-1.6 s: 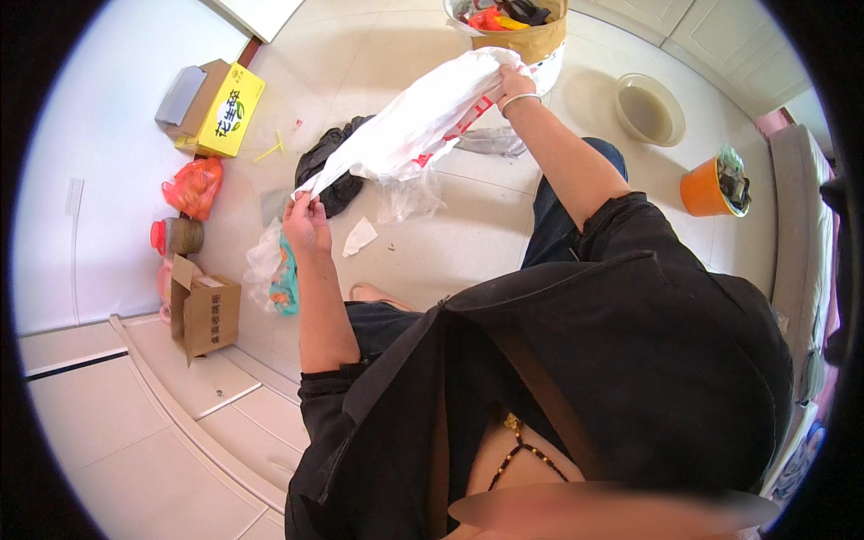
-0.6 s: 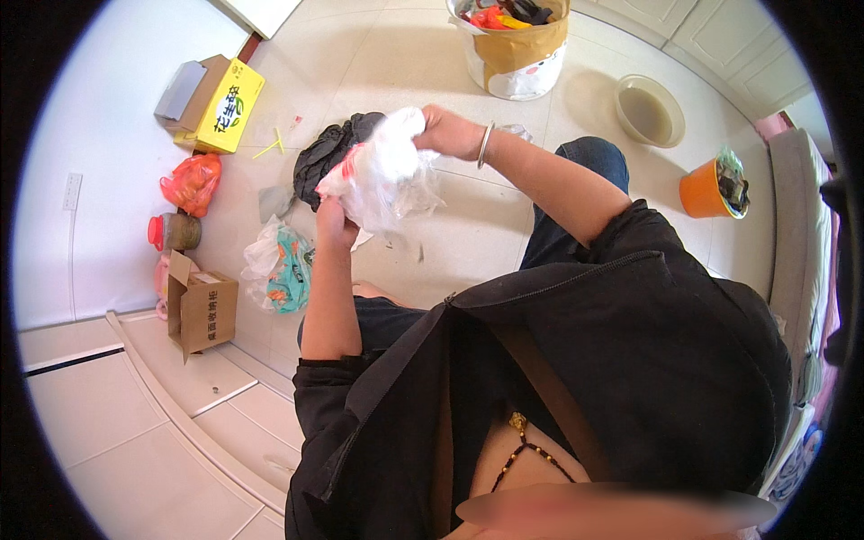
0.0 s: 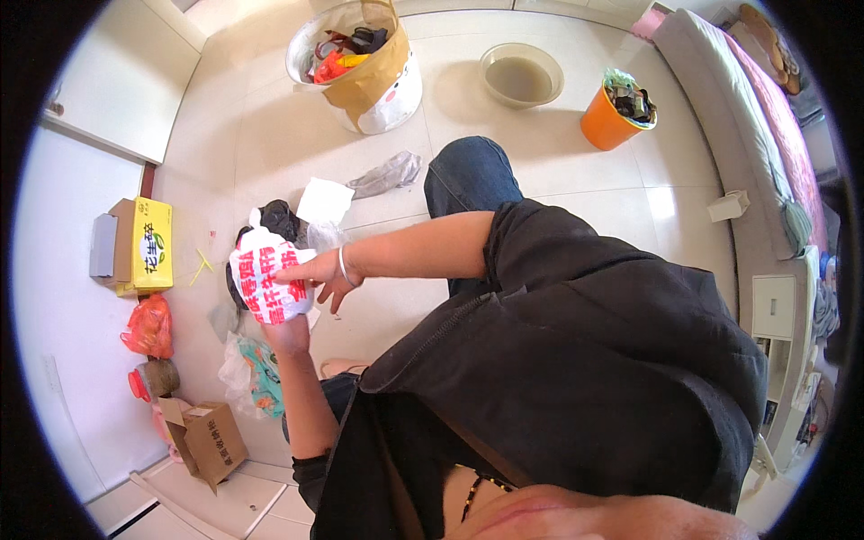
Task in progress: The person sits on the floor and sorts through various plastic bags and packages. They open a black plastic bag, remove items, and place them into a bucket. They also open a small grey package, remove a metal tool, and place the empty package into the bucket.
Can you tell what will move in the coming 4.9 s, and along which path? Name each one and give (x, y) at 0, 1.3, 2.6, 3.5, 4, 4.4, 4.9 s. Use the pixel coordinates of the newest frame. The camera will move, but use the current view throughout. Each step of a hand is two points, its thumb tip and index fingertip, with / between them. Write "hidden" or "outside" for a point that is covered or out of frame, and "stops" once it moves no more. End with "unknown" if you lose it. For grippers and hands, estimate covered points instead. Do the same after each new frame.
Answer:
white plastic bag with red lettering: (270, 277) (344, 53) hidden hidden hidden hidden hidden
clear plastic bag with black lettering: (325, 240) (325, 240) (325, 240) (316, 260) (289, 211) (277, 201) (207, 258)
left hand: (260, 293)/(268, 262) (305, 287)/(313, 280) (303, 283)/(307, 277) (311, 258)/(314, 262) (263, 212)/(270, 220) (200, 239)/(198, 231) (171, 248)/(182, 255)
right hand: (274, 275)/(288, 284) (356, 43)/(350, 40) (329, 85)/(324, 85) (342, 168)/(344, 174) (325, 202)/(325, 186) (352, 116)/(348, 115) (342, 101)/(345, 95)

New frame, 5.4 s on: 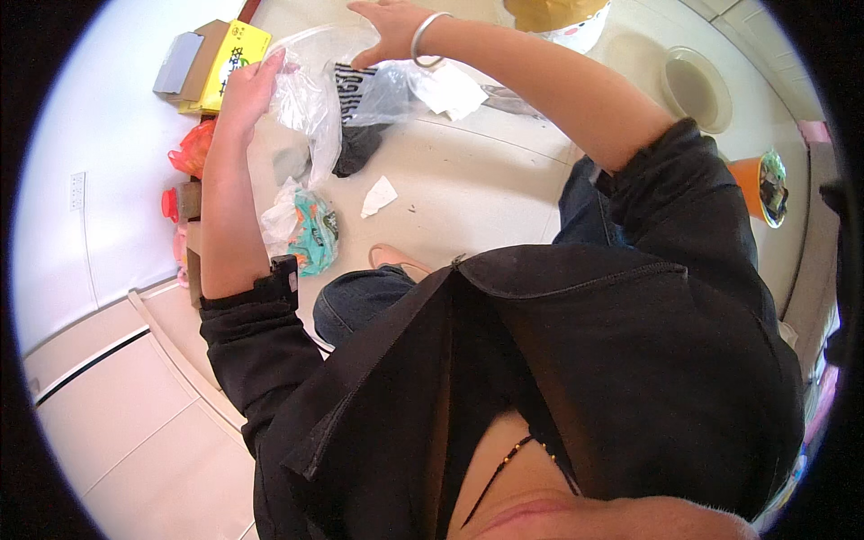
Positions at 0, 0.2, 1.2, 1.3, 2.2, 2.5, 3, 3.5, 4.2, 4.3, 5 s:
clear plastic bag with black lettering: (337, 92) (369, 79) (469, 91) (484, 99) (418, 95) (440, 94) (464, 73) (475, 100) (466, 99) (461, 98) (449, 173)
left hand: (280, 53)/(284, 79) (299, 46)/(307, 60) (430, 67)/(406, 53) (416, 75)/(406, 68) (262, 124)/(276, 121) (299, 111)/(292, 101) (299, 116)/(303, 119) (311, 139)/(304, 154) (310, 157)/(311, 173) (307, 160)/(310, 175) (326, 190)/(320, 196)
right hand: (359, 42)/(358, 13) (380, 28)/(375, 24) (454, 63)/(453, 72) (461, 74)/(462, 80) (597, 29)/(582, 27) (592, 15)/(579, 6) outside (623, 9)/(621, 9) (593, 19)/(582, 14) (588, 16)/(577, 11) (552, 101)/(540, 105)

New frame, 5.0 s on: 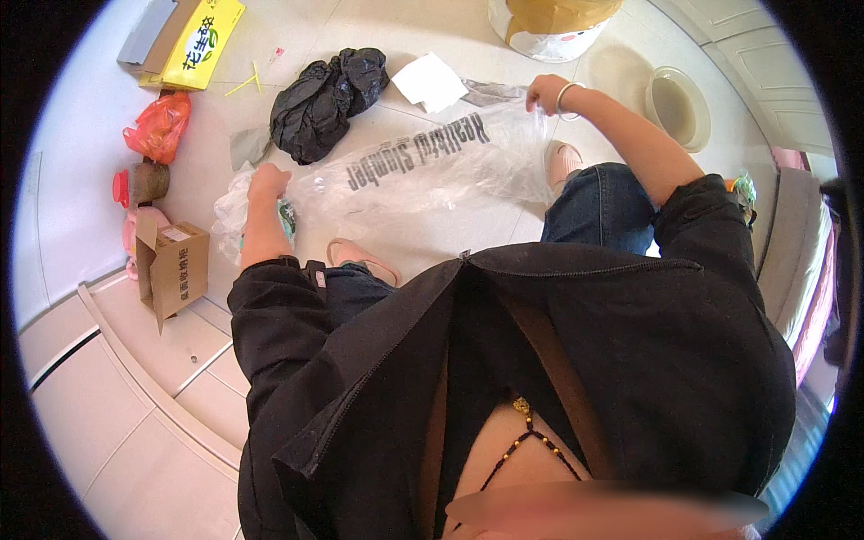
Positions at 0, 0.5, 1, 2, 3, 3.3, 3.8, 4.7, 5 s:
clear plastic bag with black lettering: (421, 169) (441, 173) stops
flat white bag with pink logo: (429, 82) (429, 82) (419, 72) (507, 79) (477, 72) (477, 65) (488, 39) (457, 91) (479, 105)
left hand: (287, 179)/(279, 186) (394, 113)/(392, 115) (401, 64)/(402, 65) (440, 115)/(431, 86) (278, 98)/(288, 86) (297, 91)/(311, 76) (446, 83)/(439, 62) (342, 93)/(349, 91) (433, 146)/(426, 112)
right hand: (543, 105)/(529, 108) (520, 141)/(503, 123) (521, 126)/(515, 114) (489, 63)/(466, 52) (523, 42)/(500, 28) (514, 40)/(492, 27) (444, 146)/(433, 73) (457, 96)/(456, 81) (449, 126)/(452, 100)

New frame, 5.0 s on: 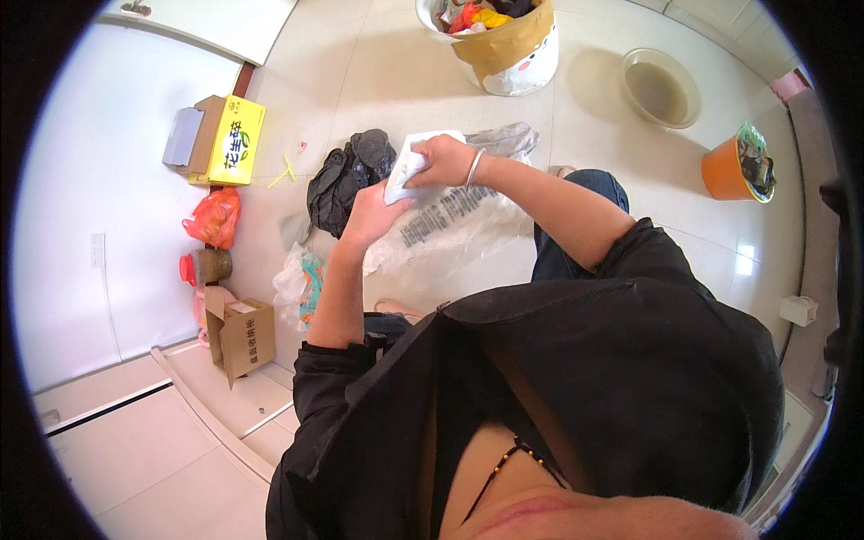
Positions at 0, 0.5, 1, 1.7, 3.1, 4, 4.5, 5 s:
flat white bag with pink logo: (416, 162) (408, 165) outside hidden hidden hidden hidden hidden
large black plastic bag: (347, 180) (347, 180) (347, 180) (347, 180) (278, 162) (336, 126) (305, 146) (243, 211)
left hand: (409, 203)/(400, 177) (399, 184)/(393, 169) (361, 196)/(362, 183) (365, 205)/(366, 203) (234, 178)/(233, 154) (287, 217)/(280, 197) (189, 249)/(194, 240) (145, 212)/(161, 179)
right hand: (414, 184)/(413, 162) (432, 172)/(412, 148) outside (540, 38)/(539, 34) (354, 156)/(370, 100) (428, 68)/(423, 51) (543, 2)/(541, 10) (382, 117)/(395, 98)

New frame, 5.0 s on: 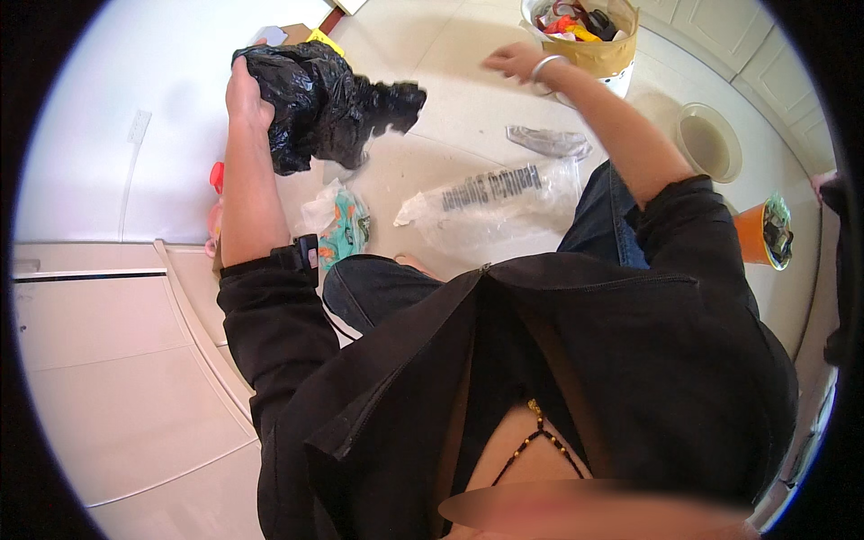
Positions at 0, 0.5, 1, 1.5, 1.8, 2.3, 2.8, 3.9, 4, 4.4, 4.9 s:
large black plastic bag: (321, 105) (341, 89) (421, 99) (413, 105) (374, 102) (416, 94) (409, 75) (463, 69) (433, 68) (369, 64) (362, 54)
left hand: (240, 61)/(268, 41) (249, 95)/(235, 102) (211, 146)/(206, 149) (196, 97)/(199, 116) outside (315, 83)/(294, 62) (205, 56)/(194, 60) (295, 110)/(290, 112) (223, 100)/(219, 97) (159, 14)/(163, 23) (163, 1)/(166, 19)
right hand: (479, 67)/(490, 60) (455, 12)/(464, 8) outside (626, 14)/(637, 16) outside outside outside outside outside outside outside

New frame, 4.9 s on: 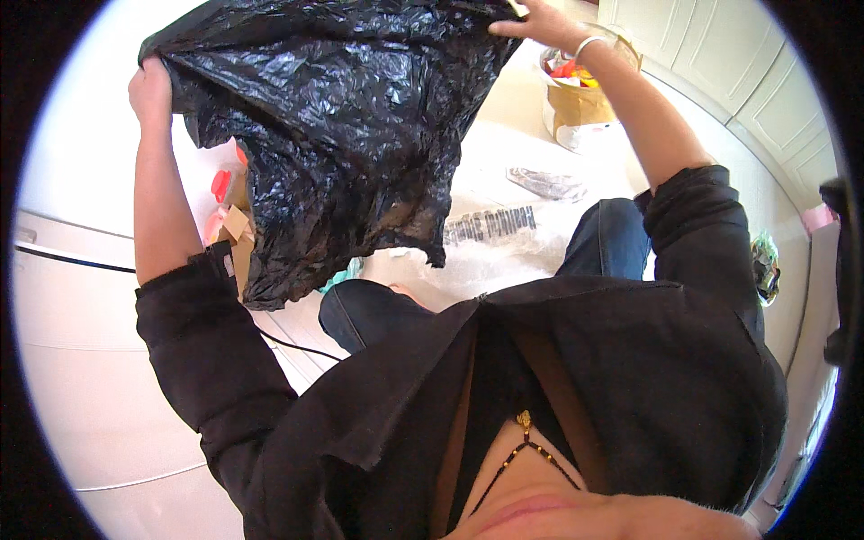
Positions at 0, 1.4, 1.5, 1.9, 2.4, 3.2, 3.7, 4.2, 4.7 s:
large black plastic bag: (348, 121) (378, 113) (391, 117) (411, 114) (414, 113) (375, 75) (381, 49) (407, 86) (409, 87)
left hand: (150, 57)/(158, 70) (137, 106)/(140, 102) (182, 112)/(175, 121) (186, 100)/(192, 96) (228, 80)/(238, 89) (79, 98)/(77, 108) (162, 43)/(157, 48) outside (234, 155)/(234, 153)
right hand: (496, 28)/outside outside (644, 14)/(648, 16) outside/(635, 2) (590, 6)/(585, 3) outside outside outside unknown

